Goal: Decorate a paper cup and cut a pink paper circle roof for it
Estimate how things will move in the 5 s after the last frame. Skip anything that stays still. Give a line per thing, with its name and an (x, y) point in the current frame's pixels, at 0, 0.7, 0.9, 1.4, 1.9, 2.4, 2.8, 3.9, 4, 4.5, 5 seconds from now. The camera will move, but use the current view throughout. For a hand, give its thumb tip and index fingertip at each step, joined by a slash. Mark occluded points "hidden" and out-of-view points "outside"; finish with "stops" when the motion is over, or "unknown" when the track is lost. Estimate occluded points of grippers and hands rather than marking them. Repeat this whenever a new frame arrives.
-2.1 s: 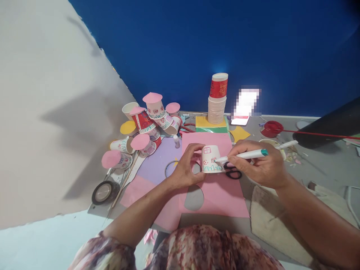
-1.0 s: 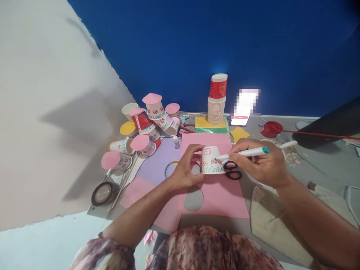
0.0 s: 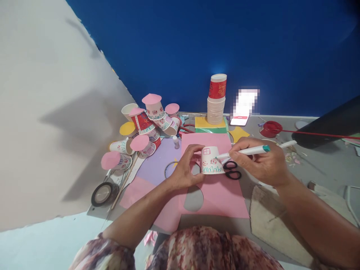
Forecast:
white marker with teal end: (243, 153) (221, 147) (220, 149) (229, 139) (241, 150) (239, 153) (238, 153) (239, 153) (238, 153) (237, 155) (237, 156)
left hand: (203, 175)/(206, 150) (212, 178)/(207, 151) (213, 179)/(206, 149) (211, 172)/(203, 146) (212, 172)/(203, 146) (207, 171)/(204, 147) (208, 171)/(205, 147) (206, 173)/(205, 148) stops
right hand: (229, 152)/(231, 158) (217, 175)/(211, 147) (218, 176)/(210, 148) (220, 162)/(217, 138) (233, 150)/(228, 150) (229, 153)/(227, 158) (228, 153)/(226, 156) (228, 153)/(225, 157) (228, 152)/(226, 157) (226, 155)/(224, 159) (227, 156)/(226, 162)

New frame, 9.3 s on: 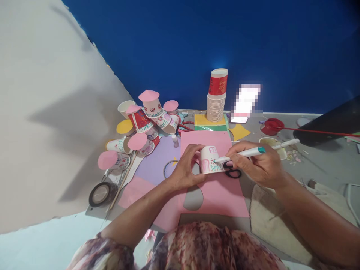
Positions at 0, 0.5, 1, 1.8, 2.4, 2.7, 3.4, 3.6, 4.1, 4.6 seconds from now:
white paper cup with drawn decorations: (211, 160) (211, 160) (211, 159) (209, 158) (207, 154) (207, 155) (206, 153) (207, 154) (204, 155) (206, 159)
white marker with teal end: (240, 155) (242, 154) (246, 152) (248, 169) (246, 165) (241, 167) (246, 166) (247, 166) (243, 168) (243, 168)
left hand: (207, 174)/(207, 149) (206, 174)/(207, 149) (208, 172)/(207, 148) (212, 172)/(205, 148) (206, 167)/(203, 145) (208, 168)/(202, 145) (211, 165)/(200, 145) (211, 166)/(201, 145) (212, 168)/(200, 146) (213, 172)/(202, 149)
right hand: (229, 155)/(228, 161) (231, 153)/(230, 159) (235, 152)/(231, 156) (265, 158)/(246, 166) (257, 155)/(245, 162) (254, 156)/(240, 164) (252, 157)/(241, 166) (253, 155)/(245, 166) (249, 159)/(241, 168) (246, 158)/(239, 169)

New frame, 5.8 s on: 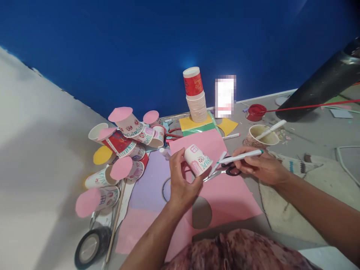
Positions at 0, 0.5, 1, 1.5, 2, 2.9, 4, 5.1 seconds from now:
white paper cup with drawn decorations: (197, 160) (197, 159) (192, 162) (194, 160) (195, 162) (219, 172) (159, 178) (149, 171)
white marker with teal end: (241, 157) (232, 154) (231, 151) (238, 154) stops
black-handled scissors: (223, 171) (223, 171) (223, 171) (223, 171) (223, 171) (223, 171) (223, 171) (226, 178)
white pen: (217, 164) (217, 164) (217, 164) (217, 164) (217, 164) (217, 164) (217, 164) (224, 173)
left hand: (203, 172)/(185, 150) (198, 168)/(183, 150) (174, 154)/(194, 158) (179, 157)/(195, 157) (183, 157)/(199, 160) (230, 204)/(210, 158) (168, 177)/(155, 164) (229, 224)/(229, 207)
right hand: (244, 159)/(233, 159) (229, 168)/(223, 153) (230, 165)/(225, 155) (232, 164)/(226, 158) (232, 167)/(227, 165) (229, 175)/(222, 161) (229, 170)/(223, 159) (226, 178)/(227, 172)

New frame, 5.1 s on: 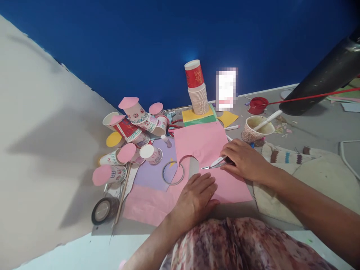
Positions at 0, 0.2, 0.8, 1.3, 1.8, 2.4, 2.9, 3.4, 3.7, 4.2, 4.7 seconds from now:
pink paper sheet with circular cutouts: (209, 164) (210, 164) (218, 168) (206, 190) (215, 189) (207, 190) stops
black-handled scissors: (220, 165) (220, 166) (218, 161) (227, 141) (223, 147) (215, 169) stops
white pen: (219, 160) (222, 162) (221, 159) (227, 140) (224, 146) (215, 167) (215, 167) (215, 167) (217, 165) stops
thin tape ring: hidden hidden hidden (194, 143) (194, 143) (194, 143) (191, 140) (191, 126) (192, 130) stops
white marker with blue end: hidden hidden hidden hidden (207, 141) (207, 141) (207, 141) (202, 130) (205, 140) stops
left hand: (219, 202)/(220, 188) (221, 211)/(220, 195) (219, 195)/(220, 197) (183, 192)/(178, 211) (213, 205)/(216, 184) (200, 176)/(202, 180) (202, 149)/(199, 149) (196, 132)/(194, 128) (182, 180)/(181, 176) (170, 191)/(171, 185) (160, 184)/(168, 182)
right hand: (221, 164)/(222, 160) (221, 165)/(224, 160) (222, 160)/(224, 161) (230, 145)/(230, 147) (227, 150)/(227, 151) (220, 172)/(221, 169) (219, 171)/(219, 169) (219, 170)/(220, 167) stops

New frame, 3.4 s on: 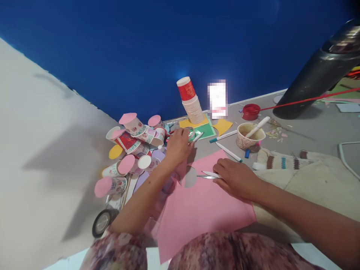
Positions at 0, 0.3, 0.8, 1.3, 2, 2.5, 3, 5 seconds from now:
black-handled scissors: (211, 178) (213, 175) (213, 176) (213, 175) (212, 175) (213, 173) (210, 174) (217, 155)
white pen: (213, 175) (214, 173) (215, 173) (215, 173) (215, 173) (215, 172) (214, 171) (219, 154)
thin grey ring: (171, 181) (172, 181) (171, 184) (173, 183) (138, 199) (193, 196) (188, 186) (204, 167)
white marker with blue end: (197, 138) (202, 148) stops
left hand: (191, 141)/(189, 137) (178, 189)/(177, 185) (166, 201)/(167, 194) (158, 194)/(166, 192) (129, 209)/(132, 206) (187, 209)/(192, 210) (181, 197)/(187, 195) (205, 187)/(209, 190)
right hand: (216, 178)/(217, 174) (217, 176)/(218, 173) (216, 176)/(219, 174) (217, 176)/(220, 174) (217, 175)/(218, 172) (216, 175)/(219, 173) (214, 174)/(217, 174) (215, 177)/(211, 180)

